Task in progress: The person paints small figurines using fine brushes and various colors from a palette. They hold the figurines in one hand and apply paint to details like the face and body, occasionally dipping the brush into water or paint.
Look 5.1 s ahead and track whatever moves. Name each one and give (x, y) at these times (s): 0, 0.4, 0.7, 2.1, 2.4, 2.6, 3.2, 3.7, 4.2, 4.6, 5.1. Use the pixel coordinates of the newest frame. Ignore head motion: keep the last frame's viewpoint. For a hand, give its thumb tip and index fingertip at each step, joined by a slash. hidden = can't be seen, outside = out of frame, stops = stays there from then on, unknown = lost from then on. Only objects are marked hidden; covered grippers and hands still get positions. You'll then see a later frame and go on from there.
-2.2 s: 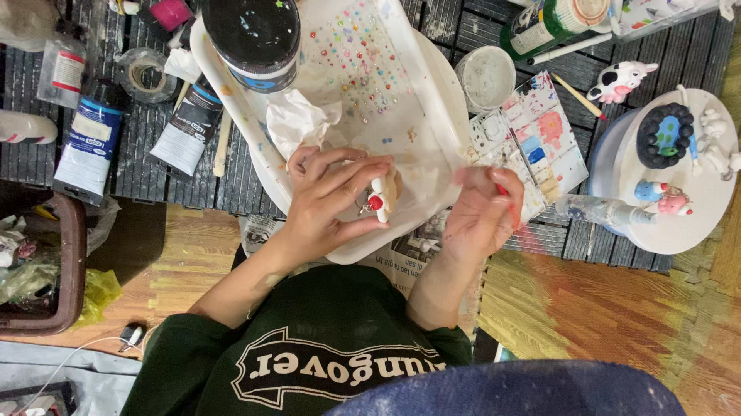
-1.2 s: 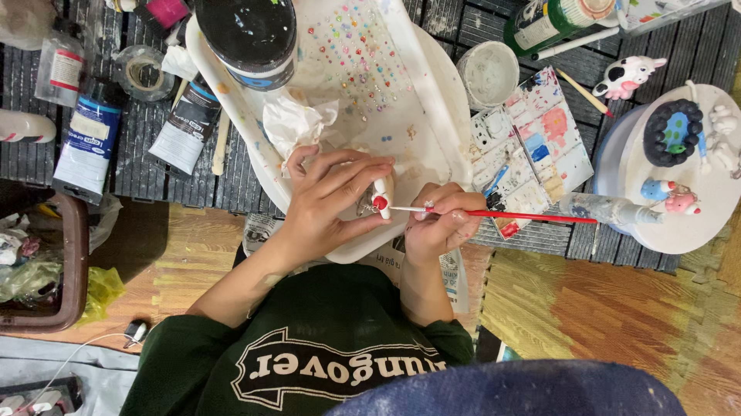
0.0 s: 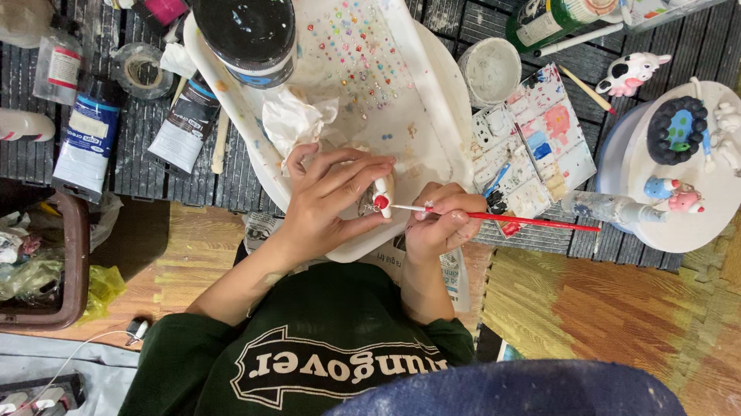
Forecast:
red-handled fine paintbrush: (496, 217) (495, 218) (484, 229) (422, 214) (420, 211) (419, 209) (407, 230) (443, 208) (436, 188) (438, 189) (448, 184)
beige sheep figurine with red cherry top: (383, 195) (383, 196) (381, 193) (376, 178) (376, 176) (377, 175) (365, 162) (386, 138) (389, 136) (392, 139) (400, 163)
left hand: (389, 220)/(386, 169) (388, 220)/(386, 168) (386, 217)/(382, 165) (376, 187)/(372, 154) (374, 183)/(371, 151) (372, 183)/(371, 152) (381, 184)/(356, 139) (397, 163)/(376, 117) (401, 159)/(380, 118) (405, 163)/(384, 120) (397, 195)/(385, 128)
right hand: (463, 214)/(445, 206) (464, 212)/(446, 205) (473, 206)/(469, 195) (389, 189)/(410, 190) (389, 186)/(408, 185) (389, 184)/(406, 183) (382, 192)/(410, 208) (413, 186)/(444, 162) (404, 193)/(421, 148) (402, 186)/(423, 149) (413, 197)/(420, 151)

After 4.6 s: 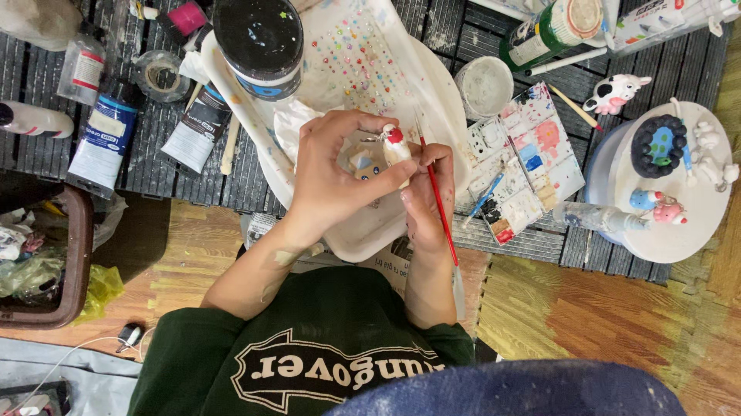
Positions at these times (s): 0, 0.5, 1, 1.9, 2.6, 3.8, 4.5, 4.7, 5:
red-handled fine paintbrush: (438, 196) (447, 193) (447, 188) (439, 192) (430, 207) (585, 261) (590, 237) (590, 238) (590, 271)
beige sheep figurine with red cherry top: (396, 147) (402, 171) (406, 180) (398, 186) (392, 175) (385, 170) (388, 180) stops
left hand: (407, 170)/(388, 129) (400, 199)/(390, 136) (378, 194)/(371, 171) (381, 218)/(359, 163) (407, 198)/(377, 143) (395, 175)/(380, 153) (396, 190)/(383, 168) (394, 189)/(383, 167) (396, 187)/(382, 162)
right hand: (403, 192)/(424, 159) (414, 204)/(421, 162) (425, 209)/(424, 175) (423, 202)/(387, 174) (392, 208)/(391, 157) (585, 248)/(584, 251) (583, 218)/(580, 222) (581, 219)/(576, 223) (586, 247)/(581, 249)

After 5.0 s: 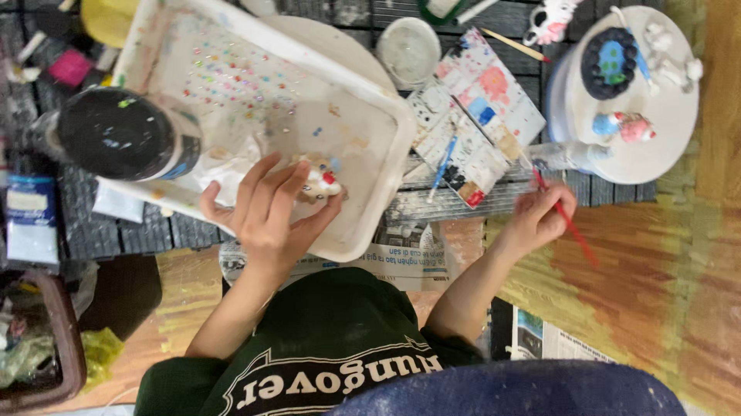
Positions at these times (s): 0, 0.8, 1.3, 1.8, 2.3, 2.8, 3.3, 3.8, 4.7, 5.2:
red-handled fine paintbrush: (558, 208) (391, 255) (389, 251) (391, 253) (392, 252) (395, 252) (400, 251) (400, 248) (399, 248) (457, 205)
right hand: (549, 185)/(545, 188) (356, 227)/(370, 222) (356, 227)/(364, 217) (356, 224)/(364, 216) (358, 223)/(363, 216) (362, 221)/(368, 216) (370, 219)/(373, 215) (369, 218)/(373, 213) (369, 220)/(372, 216) (405, 195)/(401, 189)

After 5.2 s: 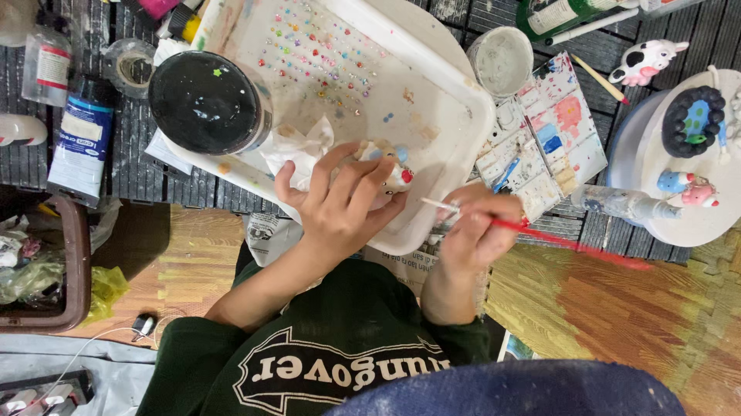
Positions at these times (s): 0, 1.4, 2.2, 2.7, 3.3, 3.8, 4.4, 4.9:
red-handled fine paintbrush: (533, 232) (445, 95) (508, 152) (430, 265) (427, 262) (428, 263) (429, 265) (421, 262)
beige sheep figurine with red cherry top: (393, 181) (400, 194) (398, 189) (390, 182) stops
left hand: (399, 183)/(386, 161) (409, 196)/(397, 173) (406, 194)/(395, 167) (403, 188)/(379, 163) (383, 185)/(381, 167) (392, 185)/(381, 167) (397, 185)/(381, 167) (388, 180)/(382, 171)
right hand: (480, 209)/(472, 200) (407, 148)/(414, 170) (491, 147)/(477, 152) (404, 219)/(420, 226) (399, 213)/(414, 224) (402, 212)/(414, 222) (403, 213)/(416, 222) (396, 212)/(412, 221)

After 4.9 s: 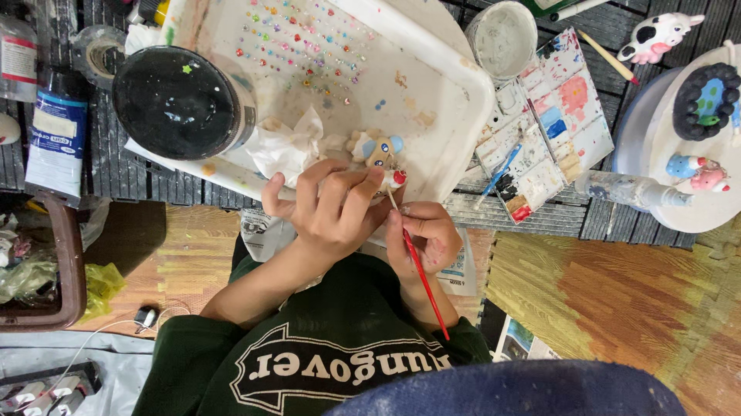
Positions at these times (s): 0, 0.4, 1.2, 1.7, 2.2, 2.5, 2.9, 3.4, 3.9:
red-handled fine paintbrush: (418, 263) (416, 264) (419, 266) (426, 268) (444, 255) (440, 248) (451, 253) stops
left hand: (382, 180)/(375, 171) (377, 179)/(376, 169) (391, 180)/(374, 168) (400, 181)/(374, 167) (404, 188)/(367, 164) (403, 191)/(367, 166) stops
right hand: (391, 211)/(408, 221) (392, 208)/(407, 220) (395, 210)/(409, 222) (410, 215)/(427, 224) (434, 208)/(449, 214) (428, 211)/(442, 210) (411, 218)/(421, 214) (406, 212)/(418, 212) (409, 212)/(422, 212)

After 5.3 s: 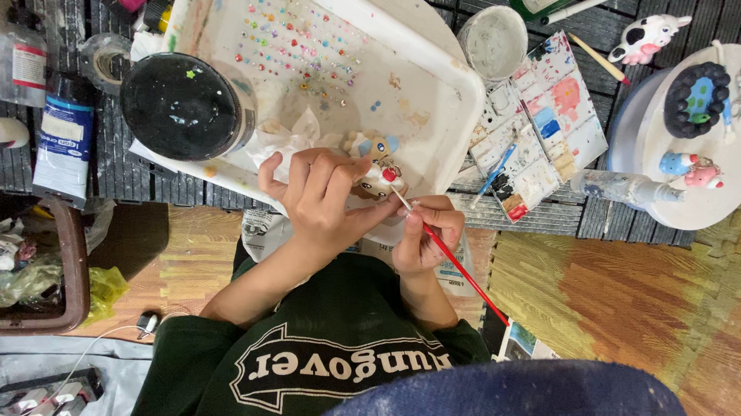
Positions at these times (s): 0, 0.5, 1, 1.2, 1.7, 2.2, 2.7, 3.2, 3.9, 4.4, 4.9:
red-handled fine paintbrush: (449, 254) (455, 256) (458, 250) (468, 251) (441, 209) (487, 160) (483, 160) (531, 146) (496, 175) (505, 203) (501, 209)
beige sheep figurine with red cherry top: (379, 181) (377, 181) (378, 181) (374, 182) (371, 170) (389, 114) (408, 86) (426, 141) (409, 128) (419, 132) (419, 132)
left hand: (395, 188)/(366, 162) (397, 187)/(365, 165) (398, 186)/(368, 159) (394, 191)/(368, 158) (390, 190)/(372, 147) (395, 138)/(396, 95) (406, 113)/(421, 59) (423, 143)/(445, 111) (403, 102)/(448, 116) (403, 120)/(449, 116) (404, 121)/(449, 117)
right hand: (413, 215)/(423, 213) (423, 217)/(429, 218) (443, 214)/(446, 207) (454, 195)/(446, 184) (394, 162)/(421, 160) (464, 113)/(487, 112) (472, 106)/(493, 106) (494, 89)/(525, 91) (461, 112)/(478, 100) (481, 176)/(482, 172) (475, 176)/(487, 172)

